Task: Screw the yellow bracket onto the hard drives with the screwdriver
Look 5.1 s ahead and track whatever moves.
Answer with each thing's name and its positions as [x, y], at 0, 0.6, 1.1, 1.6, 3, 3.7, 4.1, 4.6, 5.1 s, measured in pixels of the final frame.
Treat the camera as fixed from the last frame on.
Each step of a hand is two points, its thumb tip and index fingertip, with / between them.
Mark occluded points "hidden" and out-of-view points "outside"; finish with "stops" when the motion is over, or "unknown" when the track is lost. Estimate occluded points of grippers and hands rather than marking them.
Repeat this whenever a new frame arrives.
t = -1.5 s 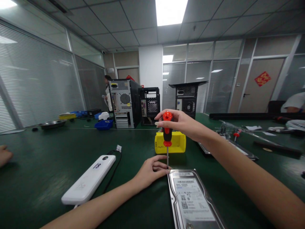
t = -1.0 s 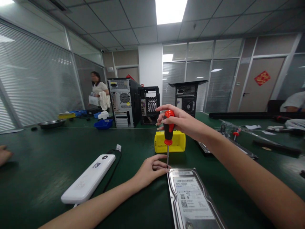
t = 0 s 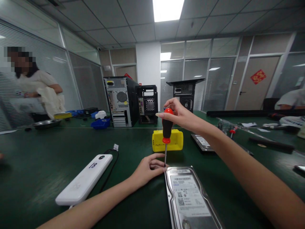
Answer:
left hand: [168, 170]/[166, 156] [162, 156]/[167, 156] [161, 155]/[167, 156] [163, 158]/[167, 157] [162, 158]/[167, 157] [162, 157]/[166, 156] [162, 157]/[167, 156] [159, 154]/[161, 150] [160, 154]/[161, 149]
right hand: [160, 115]/[164, 108] [162, 114]/[160, 109] [161, 114]/[161, 108] [161, 119]/[163, 117] [160, 117]/[156, 120] [167, 117]/[159, 115] [166, 122]/[163, 118] [163, 121]/[161, 116] [162, 118]/[159, 111]

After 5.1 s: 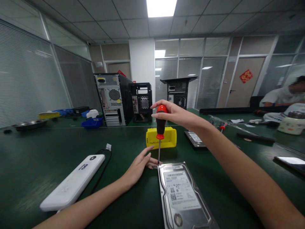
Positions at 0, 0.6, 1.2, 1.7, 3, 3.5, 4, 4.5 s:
red and black screwdriver: [160, 134] [160, 134] [161, 132] [157, 134] [237, 174] [237, 174] [237, 176] [186, 134]
left hand: [153, 152]/[154, 147] [154, 153]/[156, 148] [161, 162]/[159, 153] [161, 162]/[163, 162] [161, 163]/[163, 161] [162, 163]/[163, 162] [161, 164]/[162, 161] [159, 161]/[161, 159]
right hand: [154, 116]/[151, 109] [151, 113]/[150, 108] [155, 113]/[154, 109] [149, 122]/[147, 109] [245, 153]/[253, 145] [248, 152]/[256, 145] [218, 156]/[217, 153] [186, 112]/[184, 110]

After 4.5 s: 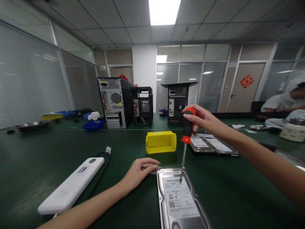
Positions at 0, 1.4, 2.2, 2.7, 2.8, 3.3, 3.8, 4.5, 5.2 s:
red and black screwdriver: [186, 139] [161, 139] stops
left hand: [159, 166]/[161, 165] [156, 162]/[160, 162] [156, 162]/[160, 161] [157, 162]/[161, 159] [156, 162]/[160, 159] [156, 164]/[159, 160] [156, 164]/[159, 160] [157, 173]/[159, 160] [156, 173]/[158, 160]
right hand: [185, 118]/[183, 115] [159, 124]/[158, 115] [151, 126]/[151, 120] [150, 128]/[150, 122] [150, 127]/[153, 122] [155, 122]/[150, 119] [154, 123]/[152, 121] [156, 121]/[154, 118] [154, 120]/[151, 119]

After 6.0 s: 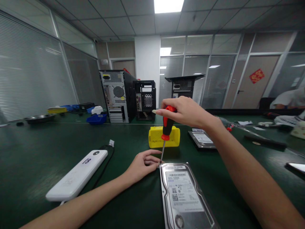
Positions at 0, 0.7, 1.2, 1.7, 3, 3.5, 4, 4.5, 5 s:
red and black screwdriver: [166, 135] [164, 134] [164, 134] [161, 133] stops
right hand: [157, 113]/[166, 115] [160, 112]/[157, 115] [157, 111]/[160, 115] [150, 118]/[152, 105] [155, 114]/[148, 105] [150, 112]/[148, 106] stops

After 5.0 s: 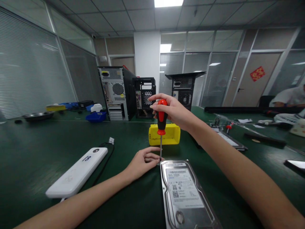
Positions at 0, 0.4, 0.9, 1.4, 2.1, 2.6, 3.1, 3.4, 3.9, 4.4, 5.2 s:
left hand: [160, 161]/[161, 150] [160, 162]/[161, 150] [159, 162]/[161, 151] [160, 163]/[159, 146] [162, 161]/[158, 144] [162, 160]/[158, 143] [162, 161]/[158, 143] [162, 161]/[159, 143] [162, 161]/[160, 146] [162, 162]/[160, 149] [159, 158]/[161, 152]
right hand: [151, 107]/[149, 101] [152, 106]/[149, 100] [152, 107]/[149, 101] [152, 108]/[149, 101] [148, 110]/[155, 102] [146, 109]/[153, 105] [147, 108]/[147, 106] [148, 103]/[146, 102] [146, 107]/[151, 105] [146, 110]/[150, 103] [150, 109]/[154, 109]

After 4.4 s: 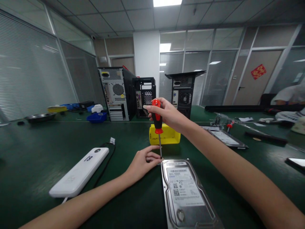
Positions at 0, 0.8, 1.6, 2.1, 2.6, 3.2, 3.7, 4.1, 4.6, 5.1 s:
right hand: [146, 110]/[150, 103] [150, 109]/[154, 109] [152, 105]/[152, 104] [153, 108]/[153, 102] [149, 110]/[150, 103] [152, 109]/[151, 102] [153, 109]/[151, 101] [153, 110]/[151, 102] [152, 109]/[155, 106] [159, 111]/[158, 109]

